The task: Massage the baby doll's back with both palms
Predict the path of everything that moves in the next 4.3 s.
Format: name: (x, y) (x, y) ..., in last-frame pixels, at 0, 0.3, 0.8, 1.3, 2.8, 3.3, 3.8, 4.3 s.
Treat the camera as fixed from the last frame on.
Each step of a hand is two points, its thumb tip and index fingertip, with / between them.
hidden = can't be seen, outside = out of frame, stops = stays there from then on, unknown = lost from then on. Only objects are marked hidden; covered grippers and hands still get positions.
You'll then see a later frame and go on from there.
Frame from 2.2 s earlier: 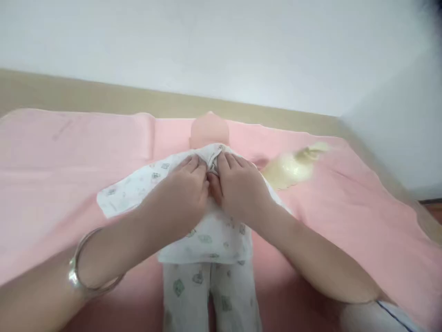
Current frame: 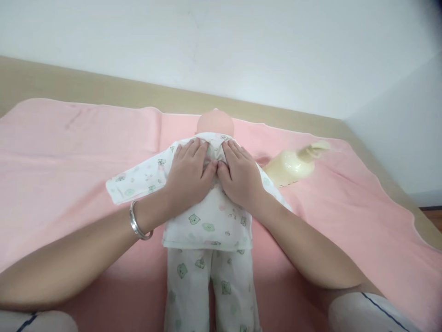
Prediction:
left hand: (213, 160)/(207, 144) (213, 182)/(214, 164) (211, 159)/(208, 153) (214, 177)/(213, 158) (210, 164)/(204, 147) (209, 169)/(211, 154) (211, 170)/(208, 153) (209, 165)/(210, 161)
right hand: (222, 162)/(223, 144) (218, 165)/(220, 153) (217, 174)/(221, 156) (220, 162)/(221, 149) (218, 165)/(218, 145) (216, 171)/(220, 148) (221, 170)/(218, 152) (217, 176)/(216, 154)

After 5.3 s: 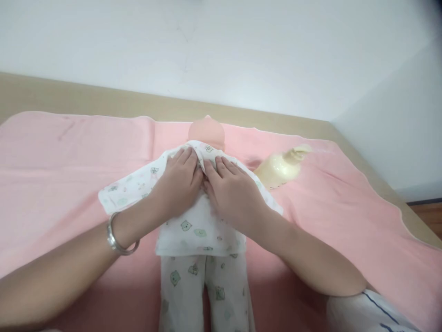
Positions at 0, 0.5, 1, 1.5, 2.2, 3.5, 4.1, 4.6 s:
left hand: (200, 168)/(202, 159) (200, 167)/(196, 152) (199, 168)/(196, 152) (203, 184)/(201, 165) (199, 170)/(194, 153) (204, 184)/(205, 165) (201, 170)/(199, 155) (200, 170)/(198, 151)
right hand: (209, 181)/(207, 160) (208, 171)/(206, 150) (208, 171)/(206, 151) (207, 173)/(204, 154) (208, 179)/(206, 162) (209, 171)/(215, 150) (207, 180)/(207, 163) (208, 173)/(206, 153)

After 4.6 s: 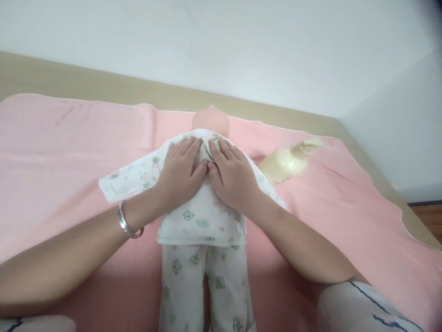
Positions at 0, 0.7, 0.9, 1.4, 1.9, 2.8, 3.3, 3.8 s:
left hand: (203, 161)/(201, 142) (204, 161)/(201, 142) (203, 162)/(201, 142) (204, 162)/(201, 142) (204, 161)/(202, 142) (204, 164)/(209, 153) (207, 167)/(202, 148) (204, 163)/(208, 153)

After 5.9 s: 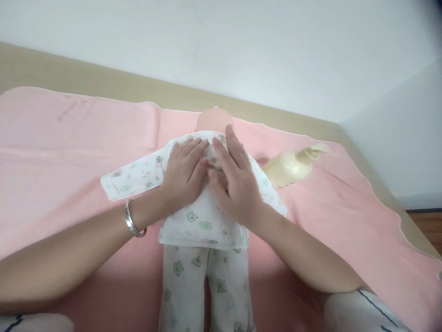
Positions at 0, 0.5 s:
right hand: (216, 172)/(207, 139) (210, 174)/(201, 153)

